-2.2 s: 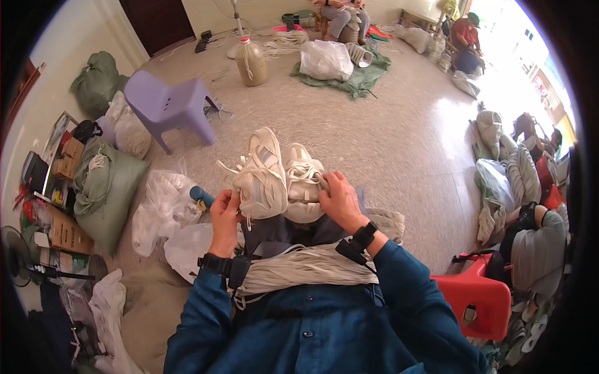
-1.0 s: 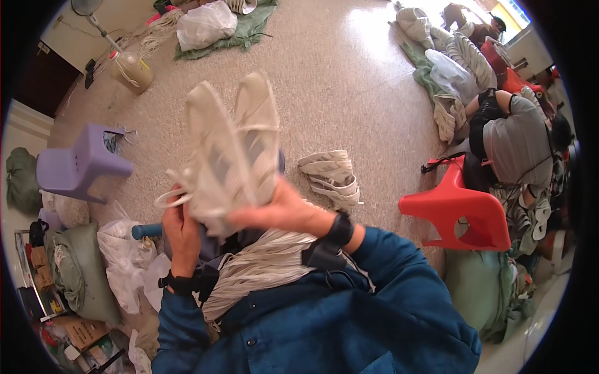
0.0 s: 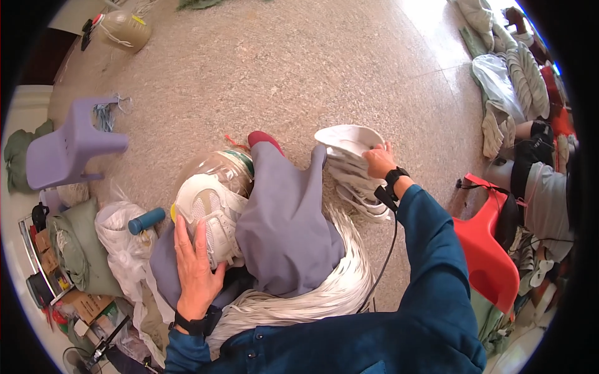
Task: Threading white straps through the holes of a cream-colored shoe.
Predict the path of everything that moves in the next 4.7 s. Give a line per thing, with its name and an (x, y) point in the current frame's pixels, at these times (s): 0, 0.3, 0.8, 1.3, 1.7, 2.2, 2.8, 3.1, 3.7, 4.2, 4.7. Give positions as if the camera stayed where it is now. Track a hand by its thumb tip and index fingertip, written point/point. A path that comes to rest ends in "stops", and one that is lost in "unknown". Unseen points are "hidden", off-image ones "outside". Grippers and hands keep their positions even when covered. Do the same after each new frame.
laced cream shoe upper: (350, 152) (341, 160) (341, 154) hidden hidden hidden hidden hidden hidden hidden hidden
cream shoe upper: (210, 217) (211, 217) (211, 228) (207, 224) (195, 222) (199, 232) (191, 253) (192, 262) (192, 262) (192, 262) (195, 232)
white shoelace: hidden hidden hidden hidden hidden hidden hidden hidden (213, 320) (219, 329) (354, 268)
left hand: (220, 264)/(203, 219) (219, 262)/(201, 219) (222, 262)/(202, 219) (210, 235)/(187, 205) (188, 220)/(186, 213) (206, 245)/(190, 225) (211, 266)/(183, 249) (243, 310)/(241, 303) (172, 315)/(175, 315) (160, 312)/(160, 306) (222, 228)/(215, 227)
right hand: (371, 167)/(366, 163) (353, 178)/(353, 173) (362, 179)/(358, 169) (259, 254)/(248, 242) (232, 244)/(222, 211) (238, 253)/(222, 230) (236, 271)/(218, 259) (273, 302)/(267, 299) (261, 332)/(262, 324) (432, 310)/(403, 329) (557, 179)/(545, 189)

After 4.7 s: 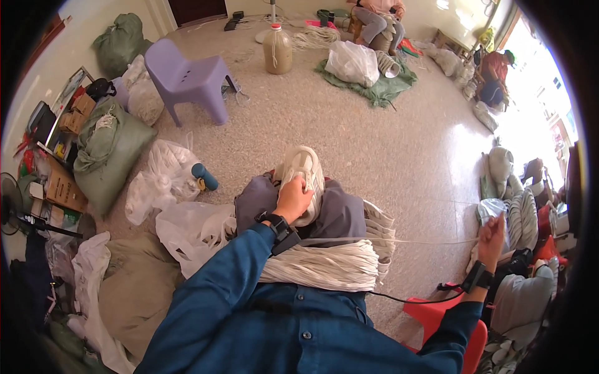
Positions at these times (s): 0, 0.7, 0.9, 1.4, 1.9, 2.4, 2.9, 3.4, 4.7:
white shoelace: (384, 241) (317, 193) (317, 192) (316, 192) (316, 191) (314, 190) (312, 189) (311, 192) (339, 208)
left hand: (315, 190)/(306, 191) (312, 209)/(313, 194) (313, 209)/(314, 194) (315, 209)/(317, 196) (316, 208)/(319, 196) (314, 207)/(317, 196) (313, 207)/(316, 208) (304, 192)/(307, 202) (293, 226)/(296, 233)
right hand: (503, 214)/(495, 220) (324, 191)/(324, 189) (324, 190)/(324, 189) (324, 185)/(324, 184) (323, 184)/(325, 184) (319, 187)/(318, 185) (313, 193)/(324, 194) (317, 195)/(323, 194) (406, 182)/(392, 188)

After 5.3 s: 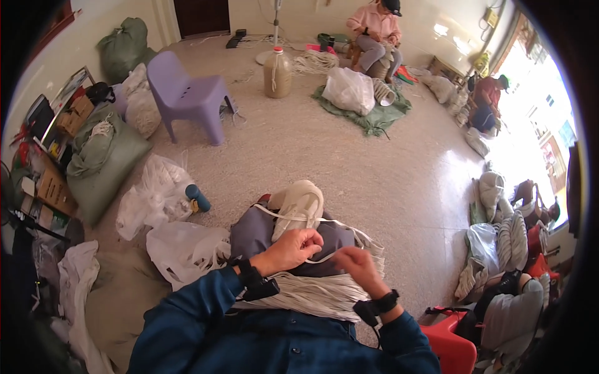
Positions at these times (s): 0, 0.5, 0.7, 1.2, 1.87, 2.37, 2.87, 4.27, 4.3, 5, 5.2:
white shoelace: (329, 223) (327, 267) (341, 261) (313, 246) (306, 219) (303, 219) (303, 218) (302, 220) (302, 221) (334, 224) (336, 223)
left hand: (319, 249)/(319, 250) (302, 266)/(303, 267) (288, 268)/(288, 272) (303, 245)/(301, 245) (294, 220)/(295, 213) (292, 216)/(291, 206) (296, 210)/(292, 194) (298, 216)/(305, 207) stops
right hand: (341, 255)/(337, 255) (358, 260)/(356, 262) (400, 250)/(400, 248) (329, 247)/(327, 243) (315, 220)/(318, 220) (315, 221)/(316, 220) (313, 221)/(315, 221) (310, 224)/(311, 224) (309, 224)/(311, 224) (302, 225)/(304, 225) (305, 225)/(305, 221)

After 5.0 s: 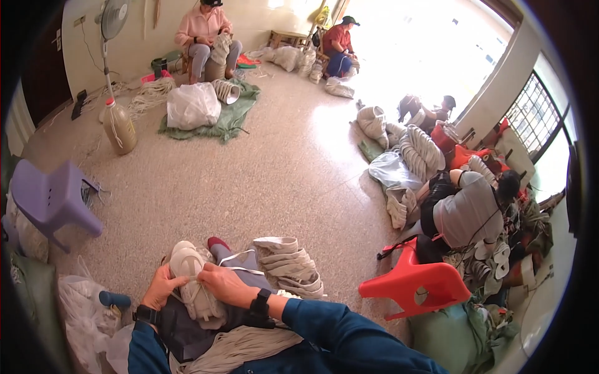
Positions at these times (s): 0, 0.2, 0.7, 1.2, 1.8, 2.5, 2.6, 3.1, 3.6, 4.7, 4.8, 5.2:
white shoelace: (229, 262) (231, 260) (227, 259) (226, 260) (226, 260) (227, 261) (229, 261) (173, 288) (182, 252) (218, 262) stops
left hand: (187, 279)/(189, 265) (189, 276)/(191, 262) (187, 277)/(190, 263) (188, 275)/(188, 263) (181, 268)/(184, 258) (192, 293)/(192, 286) (189, 286)/(189, 278) (167, 300)/(173, 306) (192, 288)/(192, 288) (183, 271)/(184, 271) stops
right hand: (202, 282)/(204, 280) (204, 279)/(202, 275) (202, 279)/(198, 276) (194, 278)/(194, 273) (192, 279)/(190, 273) (177, 270)/(178, 266) (178, 266)/(178, 261) (195, 287)/(189, 280) (179, 227)/(168, 227) (273, 249)/(270, 249) (266, 253)/(262, 253) (216, 295)/(203, 282)

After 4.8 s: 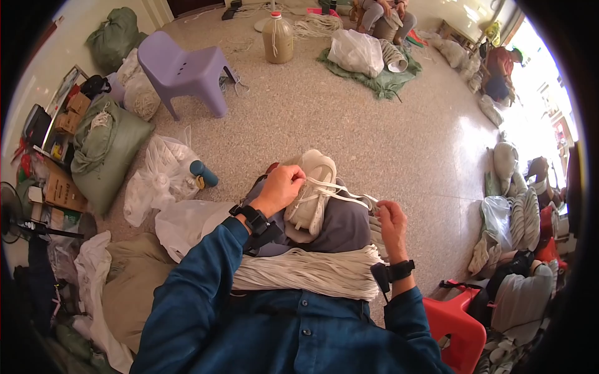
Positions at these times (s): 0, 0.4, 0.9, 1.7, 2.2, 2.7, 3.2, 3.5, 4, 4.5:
white shoelace: (338, 190) (335, 191) (336, 190) (341, 191) (335, 188) (336, 189) (334, 187) (304, 198) (309, 224) (342, 213)
left hand: (303, 179)/(302, 179) (306, 180)/(304, 179) (300, 187)/(298, 173) (298, 185)/(297, 169) (295, 184)/(295, 169) (294, 185)/(292, 184) (295, 186)/(295, 185) (296, 183)/(297, 177) (304, 185)/(302, 180) (301, 206)/(302, 201)
right hand: (382, 207)/(378, 205) (318, 215)/(315, 198) (309, 211)/(310, 201) (306, 208)/(308, 193) (304, 210)/(306, 193) (301, 201)/(305, 195) (299, 188)/(304, 188) (290, 250)/(296, 248) (308, 264)/(310, 275) (384, 194)/(378, 191)

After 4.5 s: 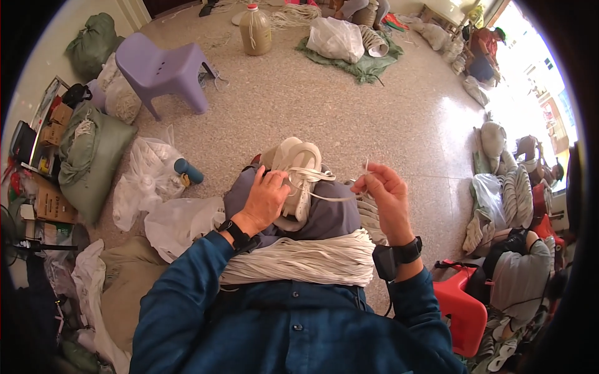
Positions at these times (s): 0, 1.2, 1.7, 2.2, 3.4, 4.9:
cream shoe upper: (299, 184) (291, 173) (291, 173) (298, 177) stops
white shoelace: (328, 197) (258, 211) (261, 212) (298, 192) (379, 205) (299, 180)
left hand: (286, 194)/(287, 189) (246, 213)/(251, 201) (256, 210)/(253, 206) (299, 200)/(284, 175) (320, 223)/(321, 219) (272, 194)/(269, 192)
right hand: (368, 175)/(362, 173) (266, 207)/(264, 201) (270, 217)/(263, 209) (311, 196)/(309, 189) (464, 165)/(456, 161) (324, 185)/(326, 182)

